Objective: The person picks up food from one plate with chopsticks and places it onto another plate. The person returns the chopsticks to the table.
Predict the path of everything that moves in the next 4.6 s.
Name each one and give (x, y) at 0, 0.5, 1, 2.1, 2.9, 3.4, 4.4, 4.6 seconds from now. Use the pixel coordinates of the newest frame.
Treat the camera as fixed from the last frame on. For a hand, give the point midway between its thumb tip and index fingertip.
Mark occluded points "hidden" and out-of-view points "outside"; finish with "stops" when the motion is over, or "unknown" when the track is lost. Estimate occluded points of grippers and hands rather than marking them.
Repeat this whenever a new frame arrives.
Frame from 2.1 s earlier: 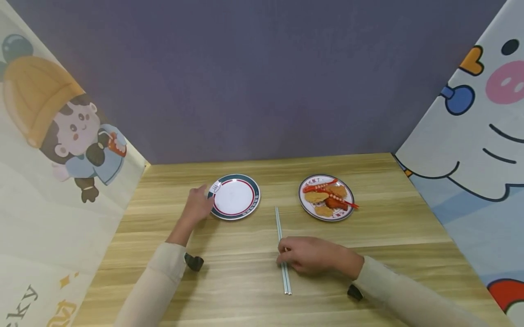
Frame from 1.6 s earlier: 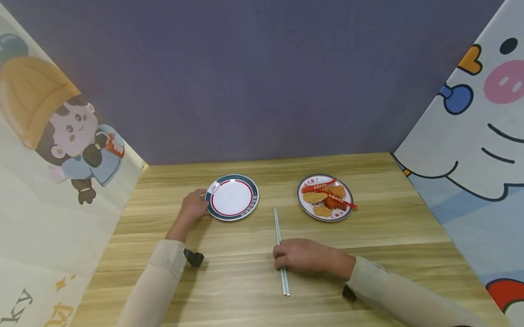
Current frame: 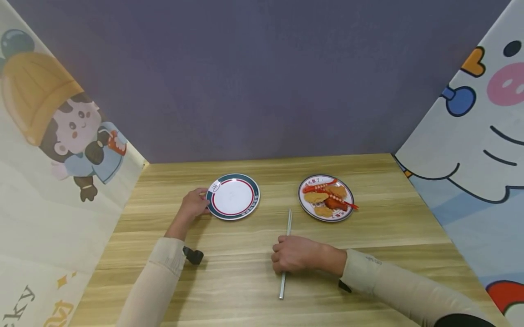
pair of pale green chopsticks: (286, 253) (280, 239) (288, 230) (295, 231) (298, 226) (300, 226) (342, 187) (347, 185)
right hand: (285, 271) (282, 240) (287, 232) (293, 235) (294, 234) (296, 234) (333, 183) (341, 179)

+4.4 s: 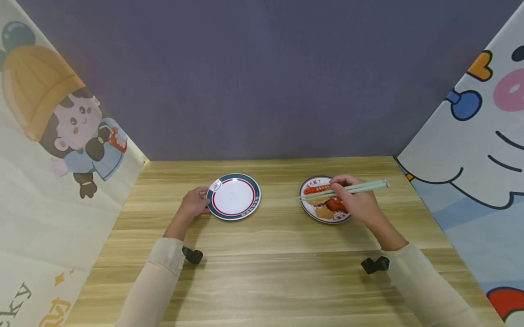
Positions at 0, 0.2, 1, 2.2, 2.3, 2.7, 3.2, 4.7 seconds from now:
pair of pale green chopsticks: (344, 190) (350, 188) (358, 187) (355, 193) (354, 193) (349, 202) (340, 203) (345, 186)
large golden fried chicken piece: (317, 200) (317, 200) (317, 200) (317, 200) (317, 200) (315, 196) (314, 193) (298, 187)
right hand: (335, 185) (343, 181) (357, 181) (349, 187) (347, 188) (337, 199) (332, 194) (346, 176)

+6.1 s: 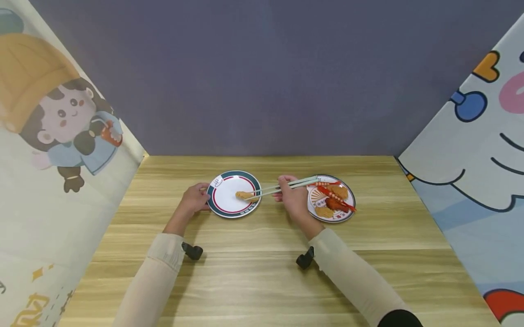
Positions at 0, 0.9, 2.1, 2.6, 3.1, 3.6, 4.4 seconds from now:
pair of pale green chopsticks: (281, 188) (295, 185) (361, 197) (367, 200) (371, 200) (369, 202) (365, 204)
right hand: (281, 178) (296, 178) (360, 191) (366, 193) (369, 194) (364, 196) (363, 196)

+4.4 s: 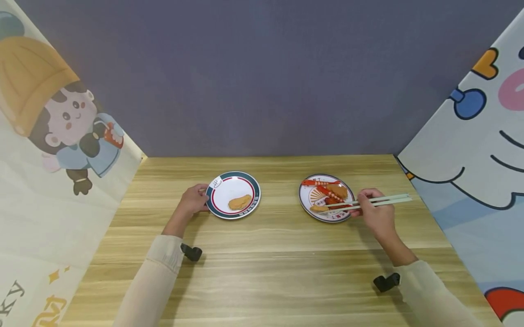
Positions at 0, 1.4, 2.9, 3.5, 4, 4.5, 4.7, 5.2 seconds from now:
pair of pale green chopsticks: (364, 203) (333, 183) (284, 184) (295, 185) (338, 181) (367, 190) (376, 193) (388, 198)
small golden fried nugget: (319, 209) (288, 189) (250, 192) stops
right hand: (363, 196) (334, 175) (285, 176) (297, 177) (340, 171) (368, 181) (376, 184) (387, 188)

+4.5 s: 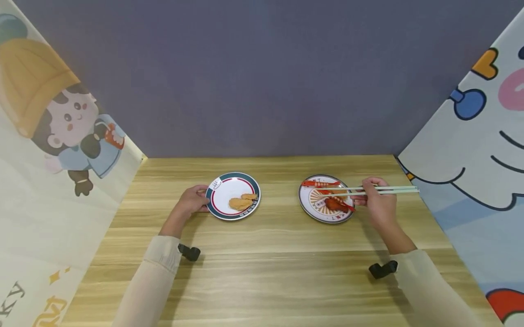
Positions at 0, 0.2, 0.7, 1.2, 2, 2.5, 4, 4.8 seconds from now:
pair of pale green chopsticks: (367, 191) (375, 194) (388, 198) (387, 203) (384, 206) (383, 199) (328, 183) (291, 181)
reddish-brown chicken drumstick: (335, 204) (335, 204) (335, 204) (334, 205) (332, 204) (328, 197) (282, 186) (251, 187)
right hand: (368, 181) (375, 184) (386, 189) (385, 193) (383, 197) (382, 190) (329, 174) (292, 173)

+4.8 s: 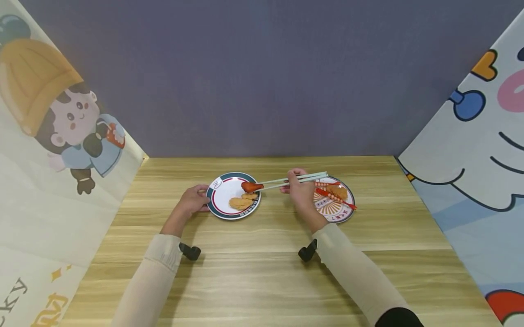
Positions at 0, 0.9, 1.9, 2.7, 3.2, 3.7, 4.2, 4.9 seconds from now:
pair of pale green chopsticks: (291, 182) (286, 183) (324, 177) (361, 186) (370, 196) (372, 199) (375, 198) (370, 194)
right hand: (291, 173) (287, 175) (325, 167) (364, 178) (370, 186) (373, 190) (376, 189) (371, 184)

